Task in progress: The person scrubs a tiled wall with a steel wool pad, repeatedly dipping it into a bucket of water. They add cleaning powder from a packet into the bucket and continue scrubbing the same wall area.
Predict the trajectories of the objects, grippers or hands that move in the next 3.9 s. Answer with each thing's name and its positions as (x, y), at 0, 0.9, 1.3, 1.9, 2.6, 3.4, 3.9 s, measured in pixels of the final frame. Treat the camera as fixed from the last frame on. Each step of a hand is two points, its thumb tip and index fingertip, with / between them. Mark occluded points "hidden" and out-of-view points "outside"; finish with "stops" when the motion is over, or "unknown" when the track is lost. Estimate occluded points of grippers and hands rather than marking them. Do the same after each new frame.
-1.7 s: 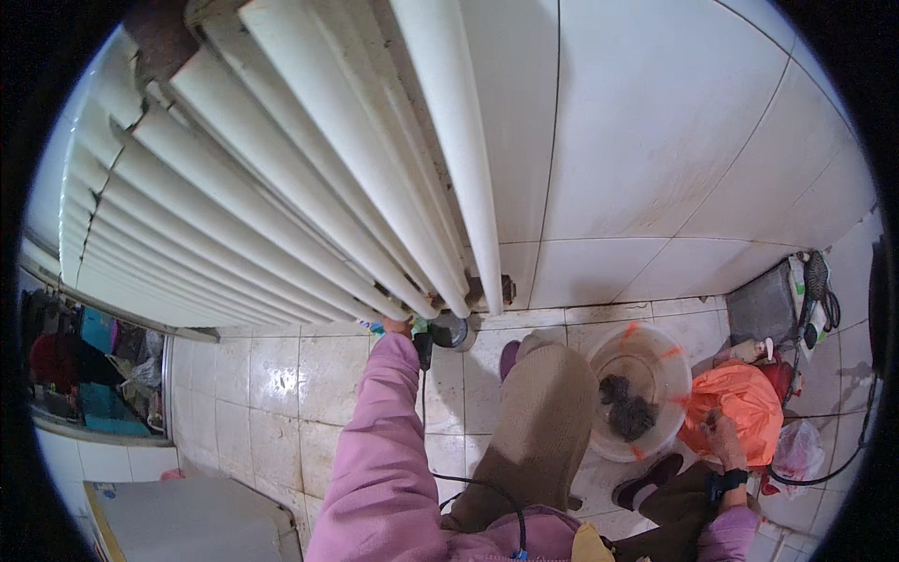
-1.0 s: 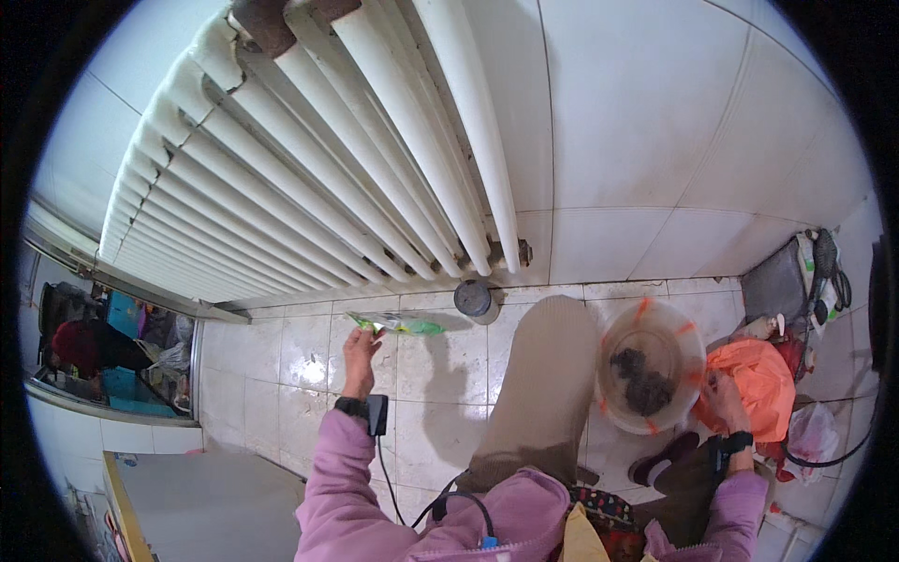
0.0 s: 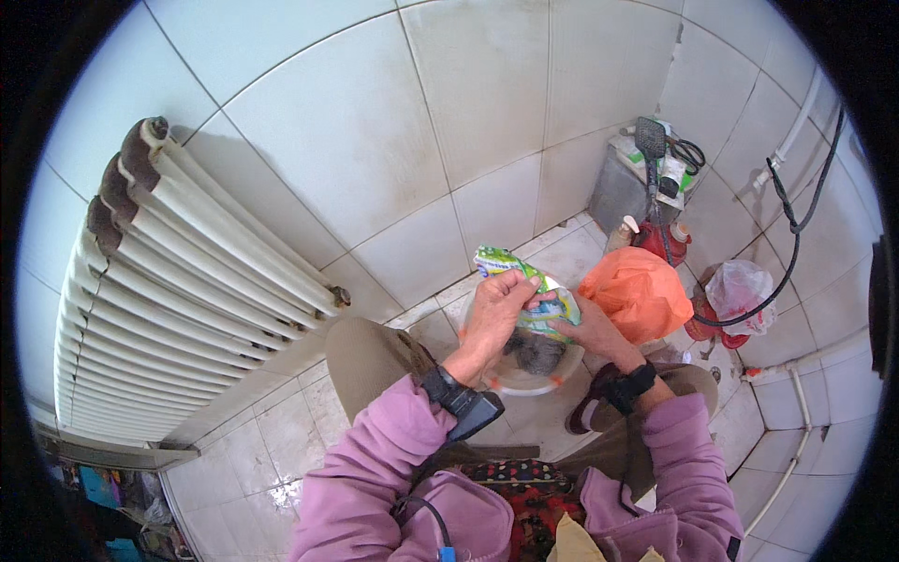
green cleaning powder packet: (534, 292) (564, 320) (562, 323) (559, 332) (557, 333) (558, 339) (556, 341)
left hand: (534, 279)/(541, 287) (536, 325)/(556, 335) (549, 329)/(559, 342) (544, 332)/(553, 344) (536, 330)/(547, 336) (528, 322)/(538, 325) (530, 312)/(540, 316)
right hand: (549, 330)/(551, 286) (578, 322)/(578, 330) (576, 320)/(579, 331) (563, 337)/(566, 340) (569, 340)/(570, 339) (572, 344)/(573, 341) (570, 347)/(568, 345)

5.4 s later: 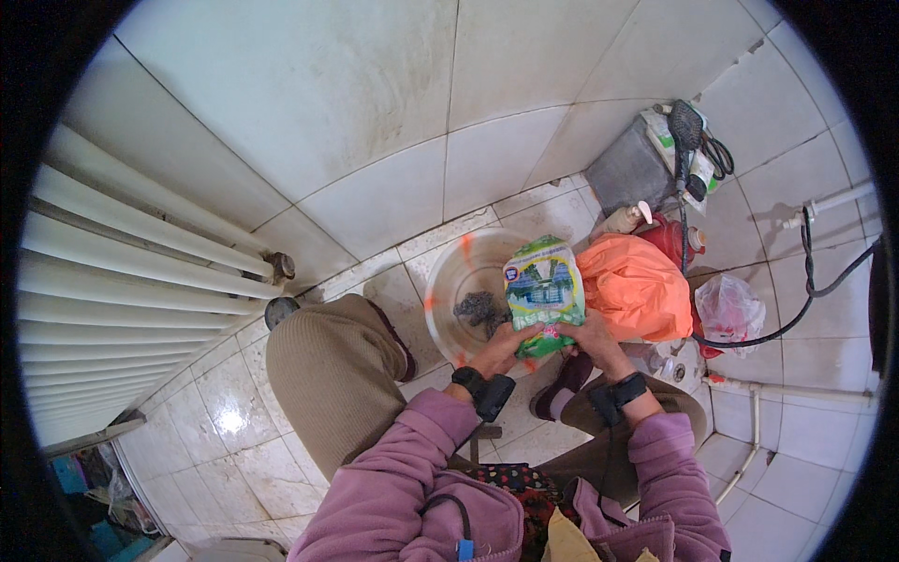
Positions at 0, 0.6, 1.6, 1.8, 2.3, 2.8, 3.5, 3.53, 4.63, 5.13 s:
green cleaning powder packet: (544, 295) (542, 304) (546, 308) (540, 312) (547, 318) (547, 322) (545, 318) (545, 318) (542, 323) (536, 323)
left hand: (541, 326)/(548, 319) (540, 322)/(542, 328) (537, 319)/(541, 316) (527, 314)/(532, 312) (523, 305)/(538, 312) (528, 309)/(539, 313) (536, 311)/(540, 313) (537, 310)/(541, 313) (534, 305)/(537, 307) (513, 299)/(520, 300)

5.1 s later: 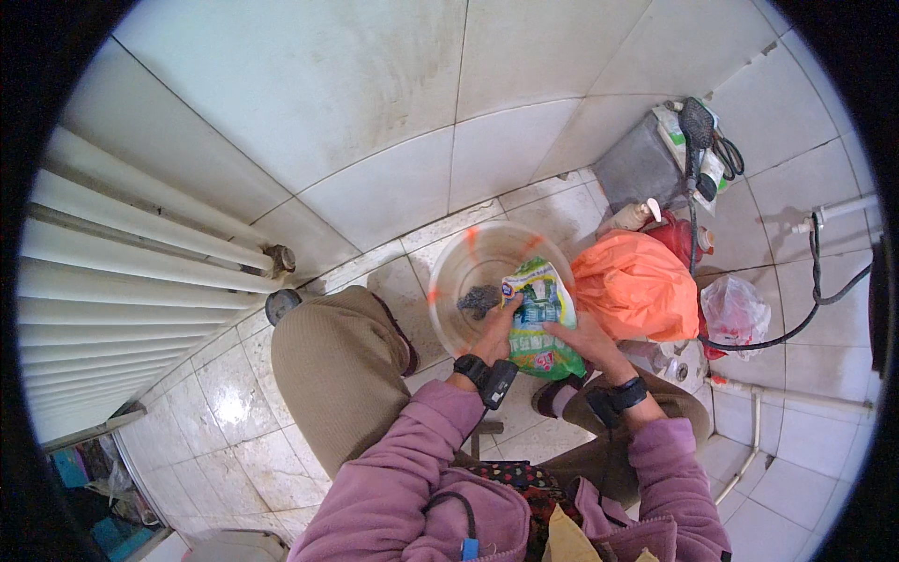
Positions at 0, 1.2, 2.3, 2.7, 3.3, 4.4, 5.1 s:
green cleaning powder packet: (541, 319) (548, 302) (546, 301) (548, 301) (547, 302) (546, 318) (546, 322)
left hand: (518, 294)/(525, 296) (531, 305)/(548, 309) (521, 297)/(537, 307) (517, 294)/(541, 297) (511, 300)/(532, 300) (513, 291)/(525, 293) (515, 285)/(524, 289)
right hand: (547, 327)/(545, 321) (559, 308)/(566, 303) (560, 307)/(564, 308) (566, 307)/(568, 309) (566, 310)/(570, 310) (565, 326)/(569, 325) (567, 334)/(570, 335)

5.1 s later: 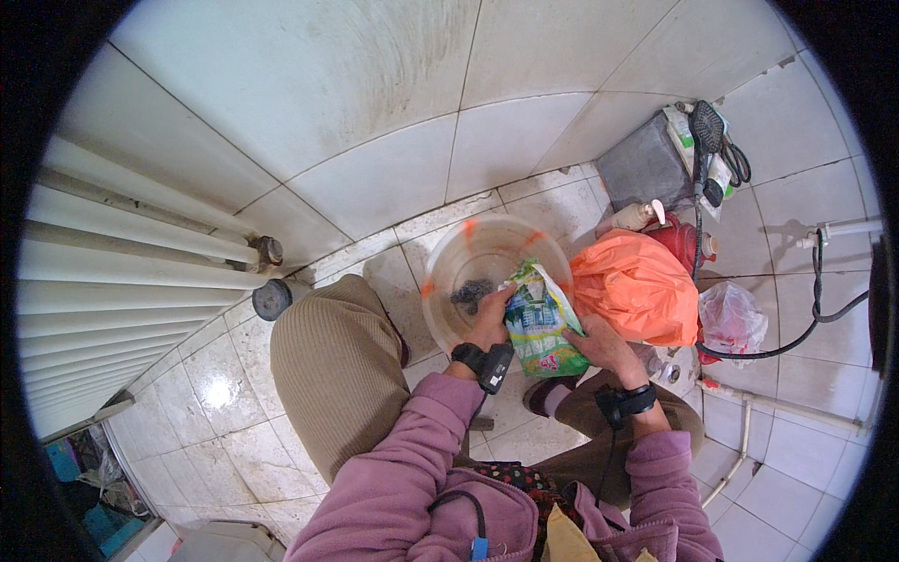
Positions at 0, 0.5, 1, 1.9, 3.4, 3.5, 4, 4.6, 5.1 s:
left hand: (512, 281)/(521, 285) (506, 282)/(515, 284) (506, 283)/(523, 288) (514, 281)/(536, 286) (511, 293)/(530, 298) (515, 291)/(538, 293) (510, 289)/(533, 293) stops
right hand: (564, 335)/(567, 335) (566, 333)/(568, 333) (568, 330)/(570, 332) (567, 324)/(571, 323) (563, 320)/(558, 301) stops

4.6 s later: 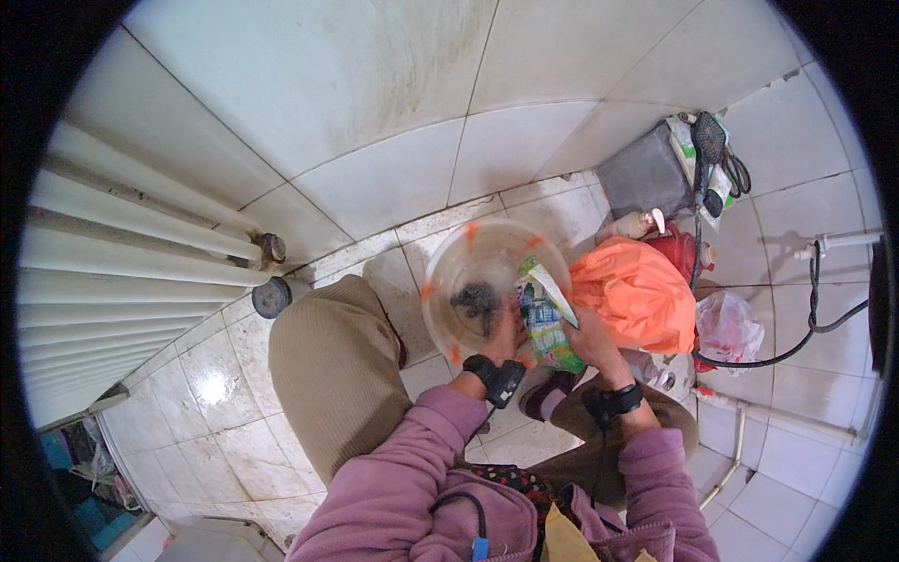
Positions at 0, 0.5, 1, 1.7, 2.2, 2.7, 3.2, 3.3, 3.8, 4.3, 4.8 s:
green cleaning powder packet: (546, 315) (546, 316) (549, 314) (571, 300) (581, 297) (379, 214) (268, 347) (269, 339) (246, 332) (246, 325) (227, 312)
left hand: (502, 294)/(522, 299) (507, 292)/(527, 296) (516, 291)/(535, 295) (545, 295)/(544, 277) (559, 280)/(555, 274) (262, 236)/(281, 211) (234, 357)/(239, 361) (241, 354)/(244, 360) (217, 340)/(212, 342) (218, 336)/(212, 334) (231, 324)/(241, 340)
right hand: (563, 323)/(559, 306) (563, 324)/(560, 311) (564, 321)/(562, 309) (585, 317)/(582, 304) (602, 299)/(594, 279) (609, 268)/(598, 254) (588, 272)/(579, 265) (584, 274)/(575, 268) (578, 282)/(570, 278) (571, 291)/(565, 290) (571, 288)/(565, 289)

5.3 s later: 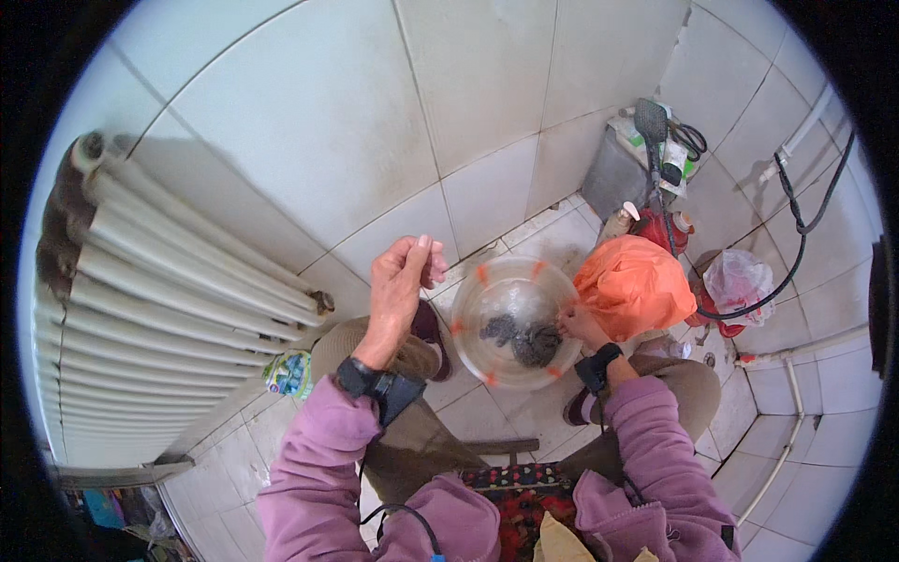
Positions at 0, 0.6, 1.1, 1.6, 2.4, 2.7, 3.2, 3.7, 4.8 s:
gray steel wool pad: (500, 329) (499, 325) (524, 290) (530, 292) (508, 309) (489, 316) (524, 311) (529, 311) (505, 230)
left hand: (425, 236)/(438, 249) (409, 195)/(436, 204) (406, 193)/(438, 203) (404, 195)/(436, 206) (409, 198)/(441, 208) (408, 197)/(438, 208) (409, 196)/(439, 206) (412, 199)/(442, 209) (458, 231)/(471, 236)
right hand: (559, 315)/(557, 315) (499, 342)/(497, 327) (523, 313)/(522, 295) (532, 315)/(534, 298) (510, 326)/(509, 320) (491, 334)/(487, 325) (523, 329)/(524, 317) (527, 322)/(533, 312) (515, 245)/(518, 233)

